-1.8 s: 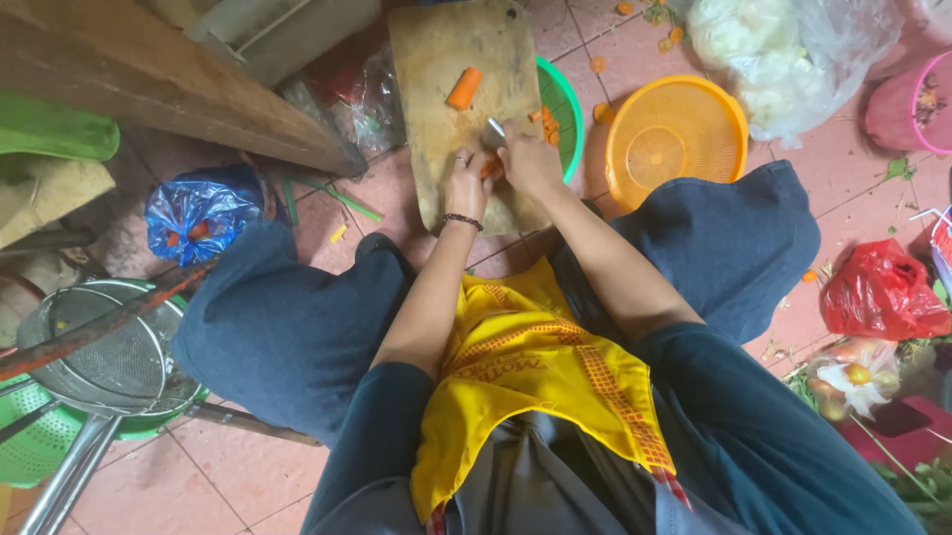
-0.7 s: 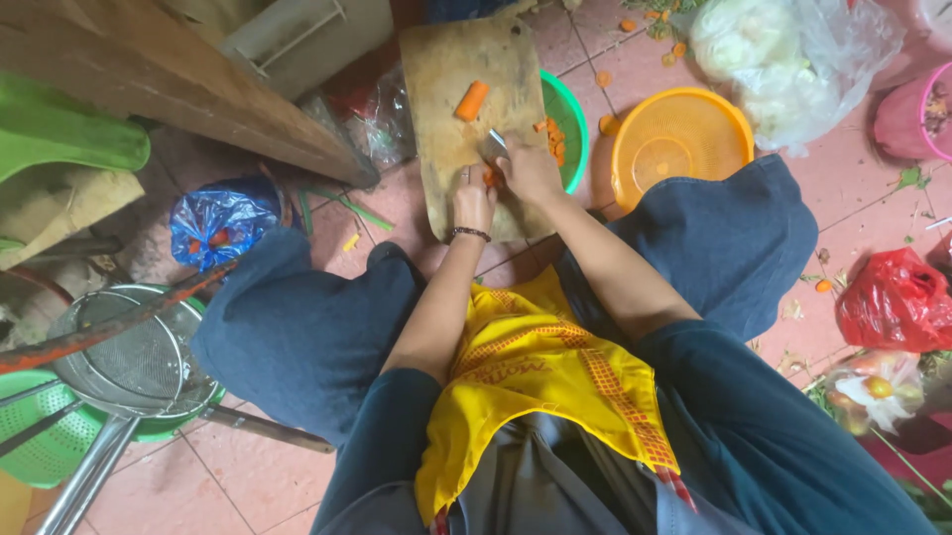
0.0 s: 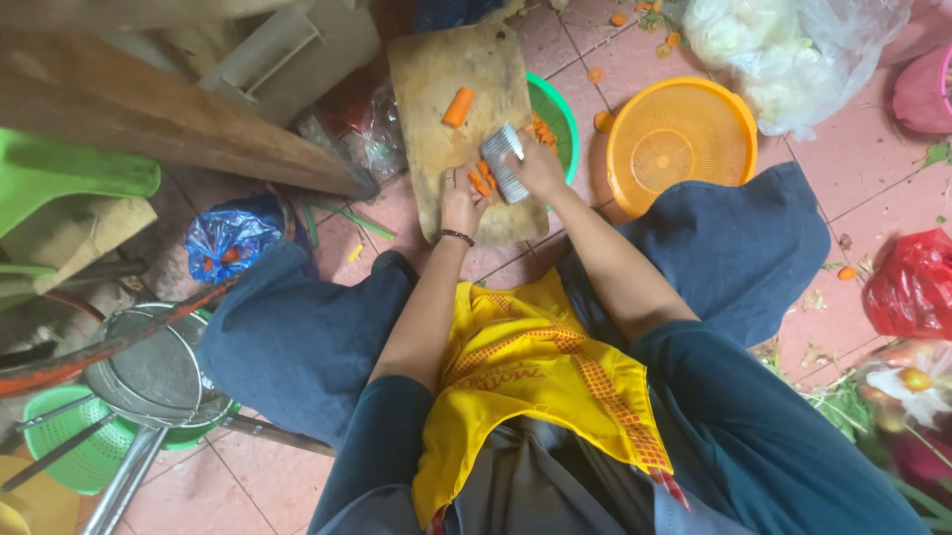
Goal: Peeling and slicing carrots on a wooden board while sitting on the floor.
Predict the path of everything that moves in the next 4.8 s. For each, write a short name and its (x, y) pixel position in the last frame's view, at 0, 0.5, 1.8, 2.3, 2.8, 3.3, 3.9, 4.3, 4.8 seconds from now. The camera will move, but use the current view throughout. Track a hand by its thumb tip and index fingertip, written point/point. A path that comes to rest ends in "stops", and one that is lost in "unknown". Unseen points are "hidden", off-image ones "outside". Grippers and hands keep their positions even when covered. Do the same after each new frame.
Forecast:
metal crinkle cutter: (504, 163) (626, 100) (483, 155) (489, 150) (467, 150) (475, 152) (471, 160) (499, 138) (487, 152)
small carrot piece: (482, 178) (545, 141) hidden hidden hidden hidden hidden hidden hidden
thick peeled carrot piece: (458, 107) (458, 107) (493, 190) (486, 177) (482, 184) (482, 183) (483, 175) stops
left hand: (488, 198)/(473, 164) (547, 166)/(546, 119) (480, 175)/(474, 170) (486, 179)/(477, 167) (468, 173)/(462, 165) (470, 177)/(465, 170) (470, 177)/(466, 173) (467, 183)/(474, 159) (471, 186)/(469, 167)
right hand: (503, 157)/(515, 139) (630, 86)/(648, 82) (493, 173)/(497, 155) (493, 167)/(503, 150) (476, 165)/(481, 148) (480, 164)/(489, 143) (483, 173)/(487, 153) (499, 154)/(512, 135) (493, 166)/(500, 146)

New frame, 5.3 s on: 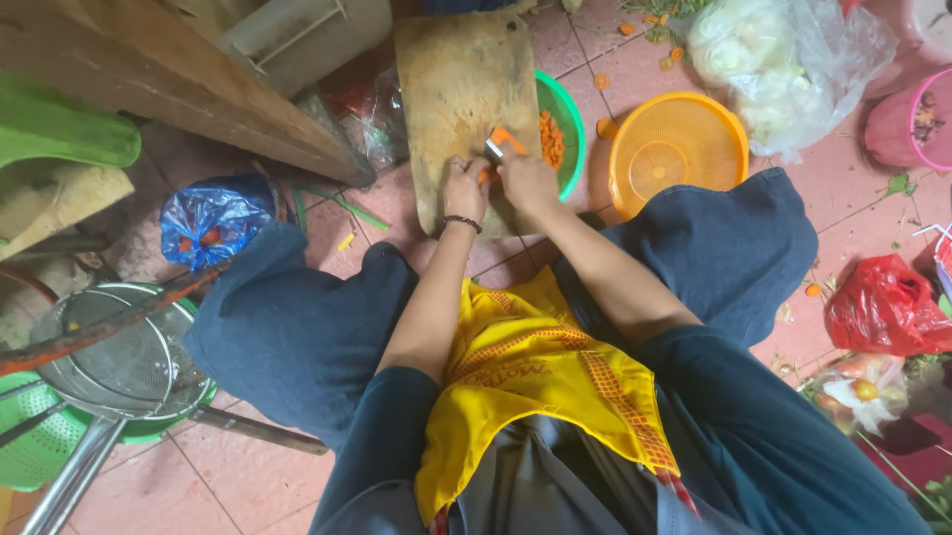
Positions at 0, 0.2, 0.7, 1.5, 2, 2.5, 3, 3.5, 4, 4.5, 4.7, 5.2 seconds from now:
metal crinkle cutter: (492, 150) (494, 149) (487, 151) (523, 150) (514, 132) (528, 129) (488, 145) (494, 140) (487, 145) (526, 112) (522, 130) (511, 131)
thick peeled carrot piece: (483, 175) (482, 173) (484, 177) (501, 162) (473, 96) (482, 168) (485, 169) (489, 171) (494, 166) (500, 161) stops
left hand: (482, 179)/(485, 160) (482, 178)/(483, 160) (482, 174)/(482, 164) (488, 160)/(490, 150) (467, 109)/(472, 89) (476, 164)/(472, 152) (484, 165)/(479, 160) (483, 166)/(476, 158) (488, 160)/(486, 156) (483, 162)/(497, 139) (482, 168)/(485, 144) (493, 171)/(492, 146)
right hand: (500, 167)/(505, 150) (500, 163)/(507, 144) (496, 168)/(502, 149) (521, 145)/(534, 130) (515, 154)/(524, 136) (532, 142)/(545, 127) (501, 158)/(502, 142) (501, 156)/(511, 134) (505, 157)/(508, 148) (530, 124)/(543, 109) (528, 144)/(539, 127) (518, 149)/(524, 135)

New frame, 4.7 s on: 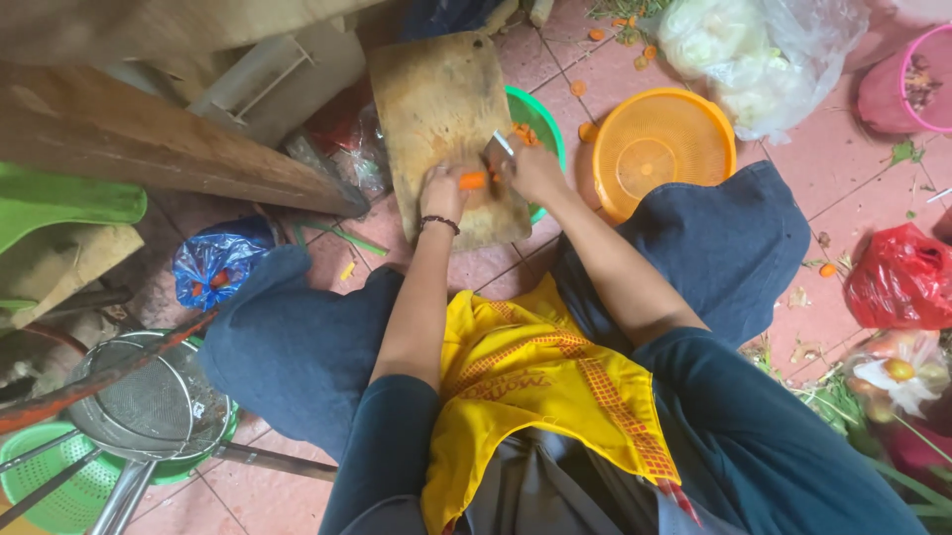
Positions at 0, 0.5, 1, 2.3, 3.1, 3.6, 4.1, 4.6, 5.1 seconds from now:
metal crinkle cutter: (498, 150) (485, 154) (471, 161) (461, 167) (509, 174) (532, 149) (574, 134) (540, 137) (623, 95)
wooden cutting board: (449, 141) (449, 141) (449, 141) (449, 141) (449, 142) (442, 147) (433, 160) (443, 161) (473, 156)
thick peeled carrot piece: (472, 180) (475, 180) (472, 185) (461, 197) hidden hidden hidden hidden hidden
left hand: (465, 192)/(465, 168) (475, 193)/(471, 170) (473, 192)/(474, 170) (459, 201)/(459, 194) (414, 195)/(401, 191) (408, 194)/(394, 191) (403, 203)/(391, 204) (415, 209)/(405, 207) (480, 194)/(451, 160)
right hand: (505, 164)/(515, 145) (494, 171)/(498, 156) (490, 171)/(491, 159) (470, 183)/(474, 163) (489, 176)/(498, 162) (494, 152)/(504, 131) (546, 148)/(548, 146) (500, 136)/(511, 123) (544, 176)/(564, 147)

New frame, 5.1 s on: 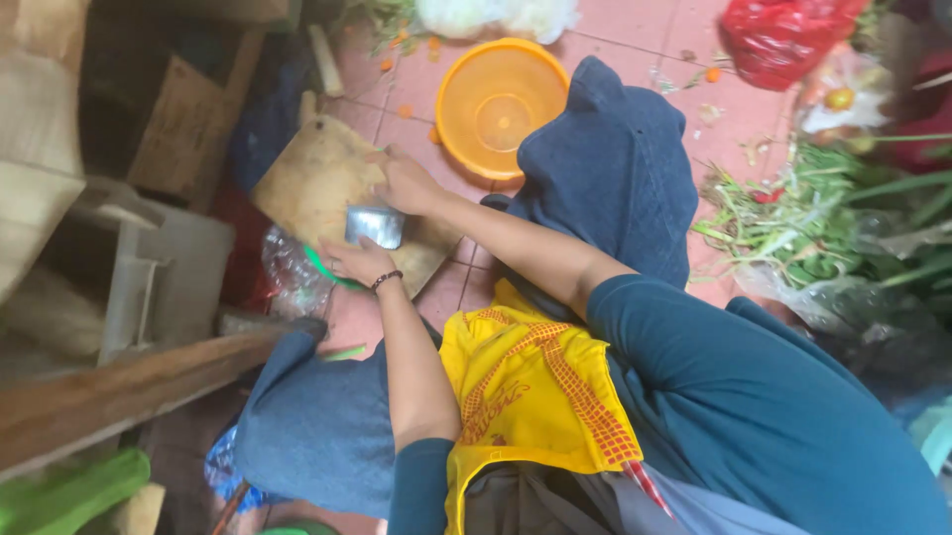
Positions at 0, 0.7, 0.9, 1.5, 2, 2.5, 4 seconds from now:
wooden cutting board: (351, 205) (248, 288) stops
left hand: (362, 237)/(316, 238) (428, 235)/(388, 217) (434, 234)/(397, 208) (484, 236)/(481, 226) (484, 237)/(482, 228) (467, 234)/(466, 215) (526, 47)/(525, 9)
right hand: (374, 190)/(367, 156) (590, 141)/(600, 101) (566, 152)/(581, 127) (566, 66)/(578, 35) (586, 89)/(600, 58) (596, 74)/(606, 46) outside

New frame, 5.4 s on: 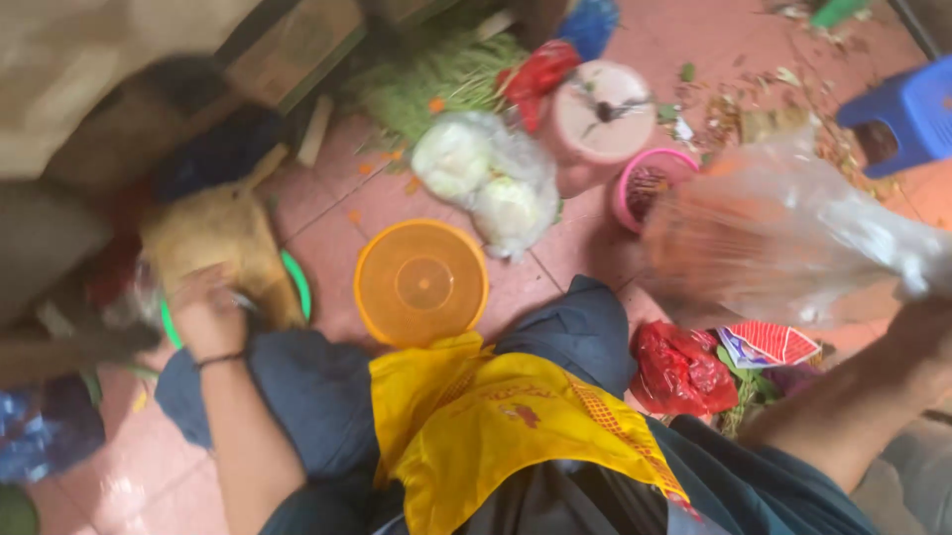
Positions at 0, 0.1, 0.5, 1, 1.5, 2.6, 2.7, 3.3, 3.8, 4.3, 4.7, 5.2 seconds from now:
clear plastic bag of carrots: hidden (669, 204) (292, 152) (342, 194) stops
orange plastic colander: (421, 284) (421, 284) (421, 284) (421, 284) (404, 304) (437, 239) (437, 239) (437, 239) (489, 266) (471, 251) stops
pink vegetable peeler: hidden hidden hidden hidden hidden (404, 306) (406, 311) (461, 313) (473, 245) (400, 246) (377, 298) (398, 285)
forked whole carrot: hidden hidden hidden hidden hidden hidden hidden (355, 200) (391, 233) (369, 264) (361, 289) (370, 299)
left hand: (217, 284)/(224, 274) (270, 305)/(268, 292) (340, 377)/(340, 380) (355, 359)/(356, 360) (409, 317)/(409, 319) (357, 192)/(328, 177) (351, 190)/(326, 177) (345, 178)/(354, 200) (382, 223)/(382, 209) (351, 245)/(370, 249) (341, 280)/(361, 276) (350, 286)/(368, 282)

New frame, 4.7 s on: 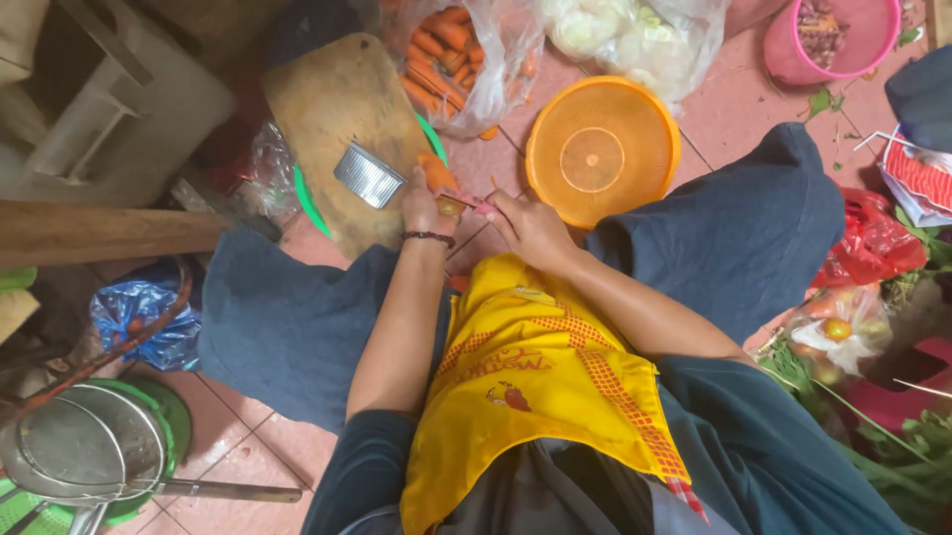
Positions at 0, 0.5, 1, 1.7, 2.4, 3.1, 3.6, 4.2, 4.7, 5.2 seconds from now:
pink vegetable peeler: (470, 204) (492, 185) (471, 200) (462, 212) (504, 145) (453, 216) (503, 138) (493, 172) (455, 211) (470, 199)
forked whole carrot: (439, 180) (448, 191) (450, 180) (435, 187) (472, 202) (431, 186) (470, 202) (446, 189) (430, 184) (435, 189)
left hand: (417, 169)/(438, 164) (426, 176)/(445, 172) (430, 173)/(453, 170) (412, 179)/(433, 170) (455, 190)/(477, 178) (405, 181)/(432, 170) (456, 185)/(476, 162) (420, 174)/(447, 154) (405, 183)/(424, 167) (410, 182)/(437, 166)
right hand: (489, 217)/(493, 209) (492, 188)/(501, 184) (485, 212)/(492, 206) (479, 225)/(486, 218) (515, 158)/(519, 160) (476, 233)/(478, 226) (510, 147)/(519, 148) (493, 179)/(499, 174) (472, 225)/(481, 217) (478, 209)/(485, 203)

